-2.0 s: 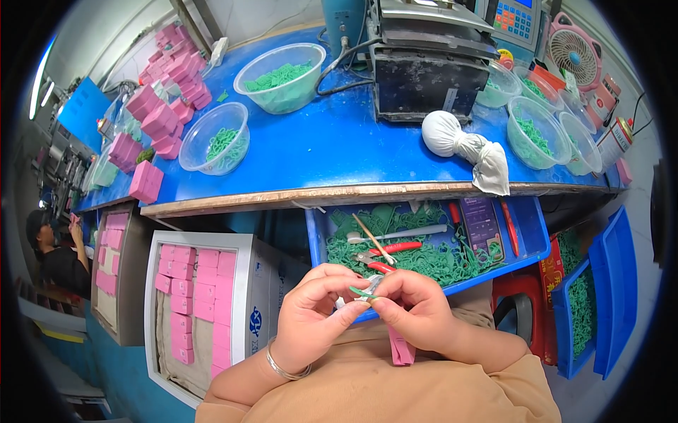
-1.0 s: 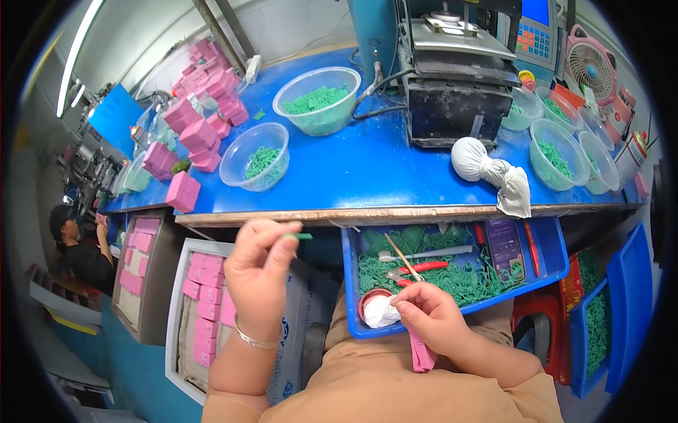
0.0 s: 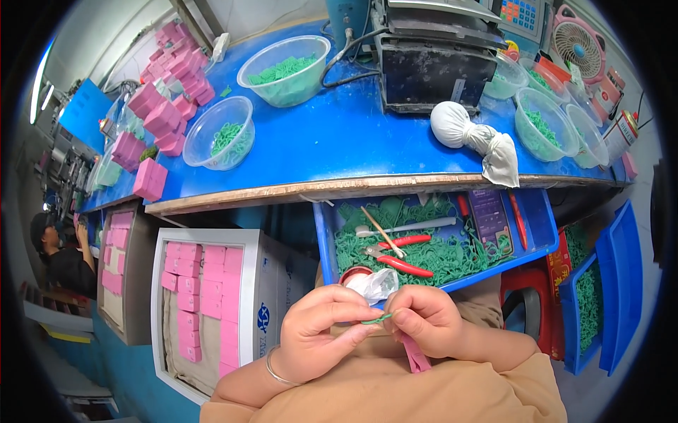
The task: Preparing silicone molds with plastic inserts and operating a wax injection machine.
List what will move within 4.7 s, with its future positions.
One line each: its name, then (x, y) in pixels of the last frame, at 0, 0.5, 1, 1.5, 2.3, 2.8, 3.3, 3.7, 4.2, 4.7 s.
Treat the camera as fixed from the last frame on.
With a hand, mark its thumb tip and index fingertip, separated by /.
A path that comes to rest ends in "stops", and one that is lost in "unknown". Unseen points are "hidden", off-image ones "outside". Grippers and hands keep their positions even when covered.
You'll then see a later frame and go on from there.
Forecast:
pink silicone mold with yellow cavity: (416, 354) (416, 354) (415, 353) (415, 353) (416, 353) (416, 353) (414, 349) (412, 348) (411, 347) (405, 303)
left hand: (369, 328)/(373, 316) (369, 329)/(374, 316) (369, 327)/(376, 313) (369, 326)/(376, 313) (369, 325)/(372, 299) (370, 325)/(374, 301) (372, 326)/(374, 311) (373, 327)/(371, 311) (202, 142)/(195, 125) (403, 319)/(411, 270)

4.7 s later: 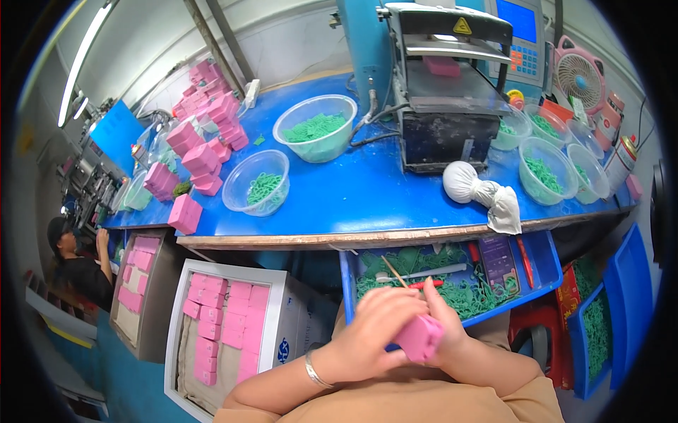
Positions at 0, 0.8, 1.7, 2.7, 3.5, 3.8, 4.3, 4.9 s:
white cloth powder bag: (483, 192) (483, 192) (395, 324) (457, 212) stops
pink silicone mold with yellow cavity: (418, 337) (357, 296) (356, 294) (411, 335) (410, 343) stops
left hand: (416, 351)/(424, 309) (309, 262)/(366, 272) (323, 284)/(365, 275) (402, 334)/(390, 322) (399, 342)/(399, 329) stops
right hand: (430, 279)/(399, 294) (382, 333)/(385, 326) (425, 337)/(409, 324) (412, 324)/(416, 313) (412, 337)/(407, 308) (413, 335)/(408, 310) (410, 341)/(405, 324) (413, 340)/(408, 323)

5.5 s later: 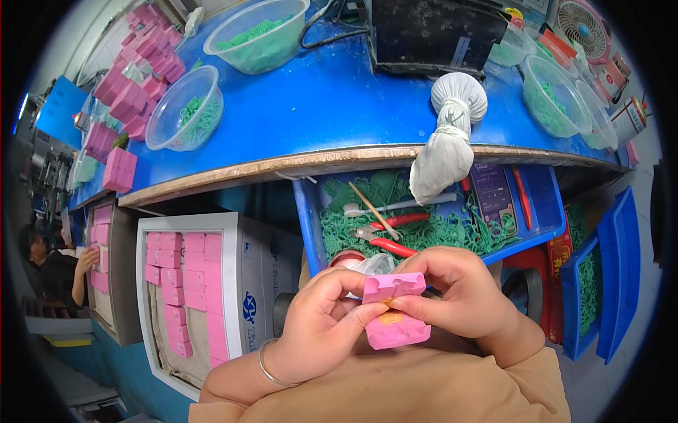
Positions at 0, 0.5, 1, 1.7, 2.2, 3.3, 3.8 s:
pink silicone mold with yellow cavity: (396, 310) (387, 288) (378, 291) (363, 231) (381, 147) (390, 222) outside
pink silicone mold block: outside outside outside outside (428, 114) (325, 100) (330, 114)
clear acrylic plate: (440, 4) (440, 4) (440, 4) outside (411, 200) (394, 270) (496, 32)
left hand: (377, 307)/(376, 288) (356, 300)/(359, 269) (378, 314)/(377, 262) (394, 280)/(360, 174) (402, 203)/(378, 77) (399, 290)/(378, 219) (358, 146)/(322, 112)
right hand: (398, 303)/(396, 287) (411, 293)/(392, 266) (401, 288)/(390, 260) (508, 19)/(472, 29) (482, 260)/(421, 225) (434, 334)/(397, 304) (586, 88)/(512, 50)

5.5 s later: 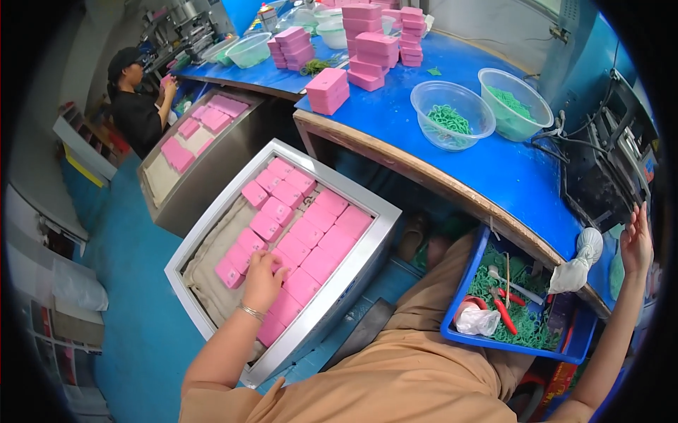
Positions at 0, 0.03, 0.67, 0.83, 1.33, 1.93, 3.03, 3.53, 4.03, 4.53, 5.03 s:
white cloth powder bag: (578, 262) (578, 262) (583, 260) (588, 266) (613, 262) (609, 274) stops
pink silicone mold with round hole: (301, 181) (301, 181) (297, 181) (295, 183) (323, 191) (545, 309) (540, 286) (525, 355) (522, 298) (517, 312) (515, 313)
green wax ring: hidden hidden hidden hidden hidden hidden hidden hidden (512, 280) (516, 313) (521, 312)
left hand: (287, 272)/(278, 263) (286, 269)/(277, 262) (312, 192)/(289, 173) (305, 195)/(284, 176) (316, 194)/(315, 179) (533, 342)/(539, 303) (534, 308)/(542, 256) (524, 349)/(521, 309) (506, 246)/(523, 283) (507, 257)/(525, 295) (509, 268)/(522, 294)
right hand: (643, 212)/(637, 202) (643, 210)/(637, 203) (568, 285)/(581, 274) (582, 292)/(594, 280) (592, 285)/(603, 282) (539, 304)/(521, 306) (533, 300)/(531, 284) (514, 353)/(514, 335) (499, 355)/(509, 331) (522, 320)/(523, 309) (532, 312)/(532, 310)

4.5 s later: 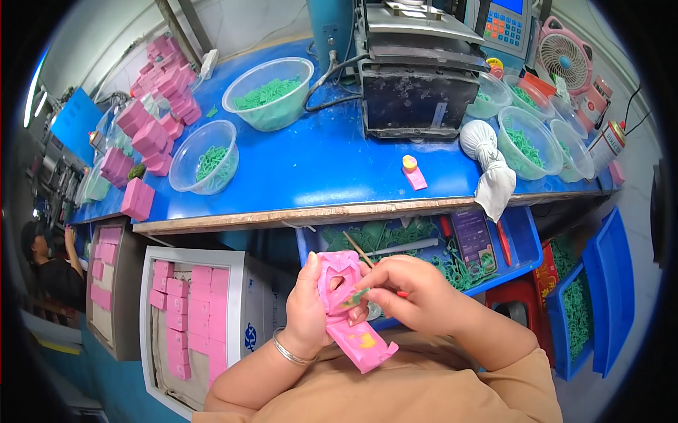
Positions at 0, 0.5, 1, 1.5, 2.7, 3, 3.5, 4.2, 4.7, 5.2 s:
white cloth powder bag: (490, 165) (490, 165) (490, 165) (490, 165) (490, 165) (490, 165) (490, 165) (490, 165) (490, 165) (442, 152)
pink silicone mold with round hole: (344, 301) (348, 302) (355, 291) (360, 302) (323, 182) stops
green wax ring: (353, 299) (356, 297) (359, 300) (362, 304) (386, 236) (372, 263) (370, 306) (364, 310) (349, 309) (354, 313)
left hand: (309, 252)/(362, 271) (319, 260)/(365, 269) (368, 283)/(366, 259) (337, 284)/(371, 267) (319, 183)/(301, 167) (389, 294)/(376, 262) (352, 311)/(366, 299) (357, 313)/(353, 313) (353, 314)/(340, 313) (356, 318)/(348, 316)
right hand: (366, 302)/(363, 289) (370, 290)/(377, 283) (365, 297)/(369, 284) (376, 306)/(376, 299) (417, 250)/(396, 225) (401, 278)/(400, 253) (377, 280)/(374, 276) (381, 312)/(385, 302) (427, 189)/(442, 156) (428, 211)/(423, 187)

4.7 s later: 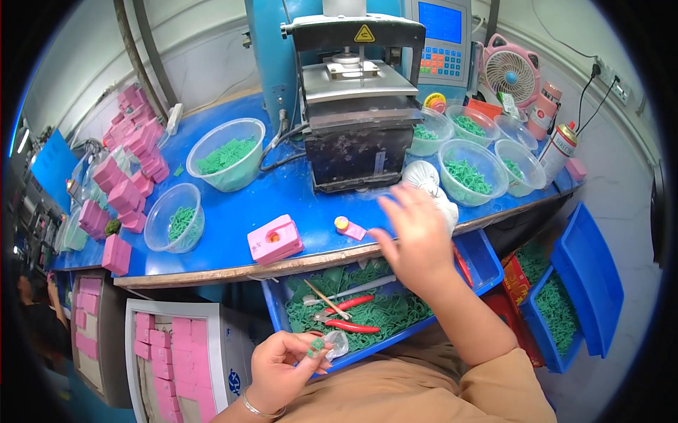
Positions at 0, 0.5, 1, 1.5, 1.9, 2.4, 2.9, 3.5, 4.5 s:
white cloth powder bag: (426, 184) (387, 199) (405, 191) (411, 204) stops
green wax ring: (316, 347) (321, 350) (326, 347) (321, 349) (308, 360) (309, 369) (310, 370) (311, 368) (316, 357)
wooden-handled pick tool: (325, 299) (325, 299) (325, 299) (315, 304) (379, 355) (359, 380) (373, 384) (366, 386) (366, 360)
left hand: (320, 351)/(308, 351) (323, 354)/(316, 353) (329, 352)/(317, 350) (320, 359)/(315, 338) (301, 363)/(311, 353) (304, 370)/(310, 357) (304, 375)/(312, 357) (300, 372)/(309, 356) (302, 365)/(311, 351)
right hand: (375, 233)/(386, 201) (379, 252)/(371, 232) (422, 212)/(423, 196) (340, 314)/(346, 305) (354, 356)/(341, 347) (341, 374)/(315, 366) (350, 382)/(328, 374) (341, 380)/(324, 371) (338, 363)/(334, 355)

